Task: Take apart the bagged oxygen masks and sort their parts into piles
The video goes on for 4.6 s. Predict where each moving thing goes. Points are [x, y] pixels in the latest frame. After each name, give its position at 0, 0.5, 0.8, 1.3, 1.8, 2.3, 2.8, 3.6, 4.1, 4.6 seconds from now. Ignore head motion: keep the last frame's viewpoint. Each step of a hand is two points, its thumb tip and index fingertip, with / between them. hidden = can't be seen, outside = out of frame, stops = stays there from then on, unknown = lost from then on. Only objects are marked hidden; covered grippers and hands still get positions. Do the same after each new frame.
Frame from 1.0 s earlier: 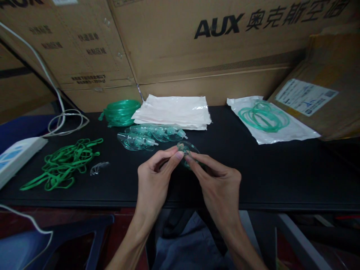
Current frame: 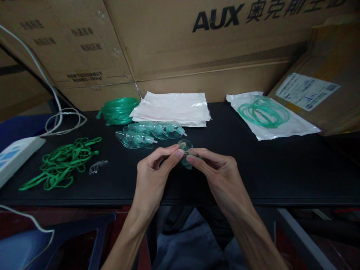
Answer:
clear green oxygen mask: [186, 153] [188, 154] [188, 156] [193, 154] [193, 167] [192, 166] [191, 165] [192, 166] [193, 165] [195, 170]
left hand: [182, 151]/[181, 152] [182, 154]/[182, 154] [182, 152]/[180, 148] [186, 158]/[177, 160] [187, 156]/[184, 153] [183, 168]/[183, 169] [185, 169]/[188, 175] [185, 169]/[188, 167] [186, 171]/[190, 166] [187, 174]/[192, 170]
right hand: [185, 158]/[184, 150] [189, 160]/[187, 154] [191, 158]/[188, 154] [200, 158]/[199, 142] [207, 155]/[188, 155] [192, 177]/[193, 161] [202, 169]/[196, 165] [200, 173]/[192, 164] [206, 173]/[198, 162] [205, 176]/[200, 165]

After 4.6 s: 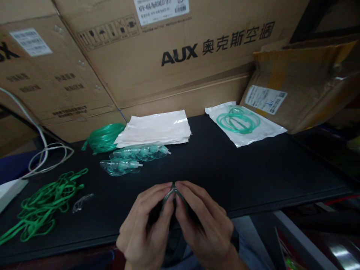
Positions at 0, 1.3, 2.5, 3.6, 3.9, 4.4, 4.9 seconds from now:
clear green oxygen mask: [173, 194] [171, 197] [189, 181] [223, 158] [232, 157] [210, 159] [210, 158]
green elastic strap: hidden hidden outside [155, 184] [159, 189] [153, 186] [154, 186]
left hand: [169, 198]/[169, 194] [170, 195]/[173, 189] outside [186, 207]/[201, 200] [212, 192]/[220, 193] [196, 170]/[203, 164] [199, 172]/[206, 168]
right hand: [182, 198]/[172, 190] [179, 198]/[171, 195] [197, 169]/[199, 167] [229, 154]/[229, 148] [243, 152]/[240, 151] [212, 160]/[213, 145] [215, 161]/[212, 145]

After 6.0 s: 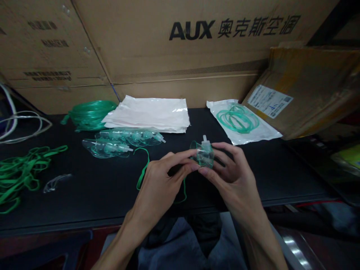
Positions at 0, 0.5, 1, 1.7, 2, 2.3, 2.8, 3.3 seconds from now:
clear green oxygen mask: [204, 154] [199, 154] [198, 159] [196, 162] [195, 163] [194, 163] [194, 166] [195, 171]
green elastic strap: [143, 176] [142, 176] [142, 178] [141, 178] [141, 178] [143, 178] [142, 178] [152, 186]
left hand: [193, 166]/[200, 153] [198, 165]/[195, 147] [206, 177]/[203, 157] [201, 175]/[199, 168] [197, 174]/[195, 169] [196, 175]/[195, 169] [196, 175]/[197, 170] [140, 157]/[141, 150]
right hand: [201, 167]/[215, 147] [205, 168]/[210, 154] [205, 168]/[201, 168] [205, 168]/[206, 173] [207, 166]/[207, 171] [218, 160]/[220, 165] [213, 162]/[215, 152] [200, 168]/[197, 156]

